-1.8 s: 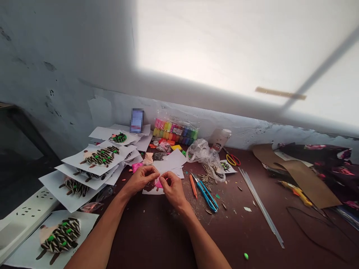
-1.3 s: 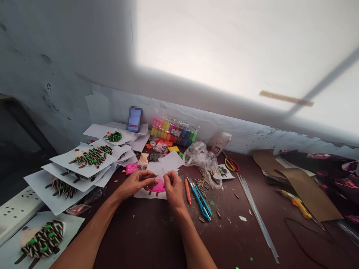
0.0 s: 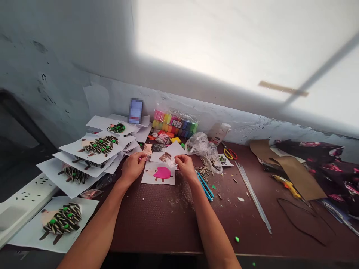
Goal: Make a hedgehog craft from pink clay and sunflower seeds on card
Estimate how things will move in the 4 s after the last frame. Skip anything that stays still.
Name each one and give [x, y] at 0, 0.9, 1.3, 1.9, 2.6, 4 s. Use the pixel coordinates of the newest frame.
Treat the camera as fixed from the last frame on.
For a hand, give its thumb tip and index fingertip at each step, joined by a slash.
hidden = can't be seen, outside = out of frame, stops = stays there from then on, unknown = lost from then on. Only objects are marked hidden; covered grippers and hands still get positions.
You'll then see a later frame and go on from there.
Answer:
white card with pink clay hedgehog: [159, 173] [159, 173] [159, 173] [160, 178] [164, 165] [162, 177]
small clear packet of dark clay: [167, 158] [155, 147] stops
left hand: [146, 157]/[148, 157] [145, 163]/[151, 160] [146, 161]/[153, 159] [149, 164]/[154, 162] [146, 147]/[149, 151] [152, 162]/[157, 162]
right hand: [174, 157]/[174, 159] [158, 146]/[155, 146] [178, 160]/[175, 160] [178, 168]/[174, 167] [181, 157]/[179, 158] [179, 167]/[178, 167]

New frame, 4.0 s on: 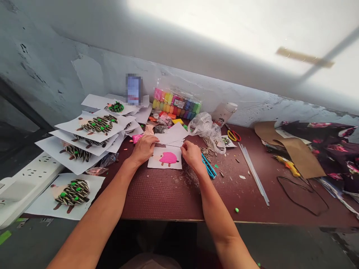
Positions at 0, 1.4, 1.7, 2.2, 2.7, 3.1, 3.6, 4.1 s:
left hand: [155, 143]/[161, 143] [165, 166]/[170, 150] stops
right hand: [182, 148]/[181, 149] [173, 163]/[163, 163] [173, 164]/[162, 163] [176, 159]/[168, 156] [173, 156]/[166, 152] [180, 157]/[172, 155] [181, 158]/[172, 158] [179, 165]/[171, 164]

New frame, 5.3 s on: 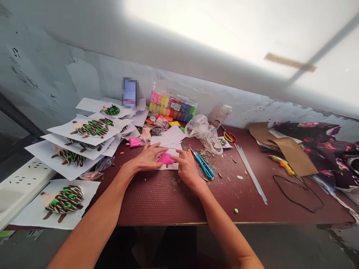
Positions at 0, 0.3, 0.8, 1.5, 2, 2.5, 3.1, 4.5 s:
orange sculpting tool: [191, 153] [191, 153] [191, 153] [191, 153] [191, 153] [191, 153] [188, 159] [189, 162]
left hand: [162, 163]/[168, 151] [150, 145]/[154, 140] [153, 142]/[156, 140] [148, 138]/[153, 138] [150, 146]/[153, 147] [150, 151]/[153, 153] [149, 150]/[153, 152] [150, 145]/[152, 146]
right hand: [180, 160]/[169, 156] [185, 150]/[183, 148] [180, 146]/[178, 147] [190, 145]/[190, 147] [189, 150]/[192, 153] [188, 151]/[191, 153] [188, 143]/[190, 149] [200, 145]/[195, 140]

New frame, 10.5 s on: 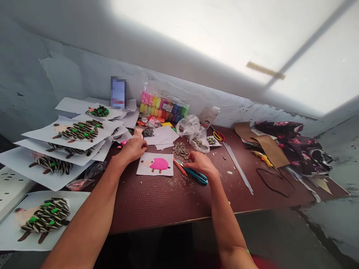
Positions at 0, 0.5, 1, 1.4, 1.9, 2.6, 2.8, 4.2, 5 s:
blue craft knives: [196, 175] [193, 171] [194, 168] [204, 164] [202, 166] [210, 165] [210, 163] [213, 169] [213, 169]
right hand: [186, 164]/[188, 161] [191, 171]/[192, 170] [193, 162]/[194, 165] [204, 163]/[205, 164] [201, 162]/[199, 165] [211, 166]/[210, 163] [206, 167]/[202, 165] [193, 167]/[191, 167] [191, 153]/[187, 150]

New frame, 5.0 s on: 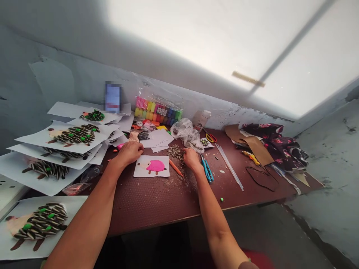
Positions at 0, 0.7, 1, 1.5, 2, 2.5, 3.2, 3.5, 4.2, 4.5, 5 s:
striped sunflower seed: hidden [179, 154] [180, 150] [169, 148] [158, 154] [153, 160] stops
right hand: [185, 154]/[181, 152] [180, 155]/[178, 154] [181, 151]/[179, 151] [172, 149]/[169, 149] [160, 156]/[158, 156] [156, 159]/[153, 160] [156, 159]/[152, 161] [156, 159]/[151, 161] [155, 159]/[151, 162] [161, 155]/[157, 156] [170, 150]/[168, 151]

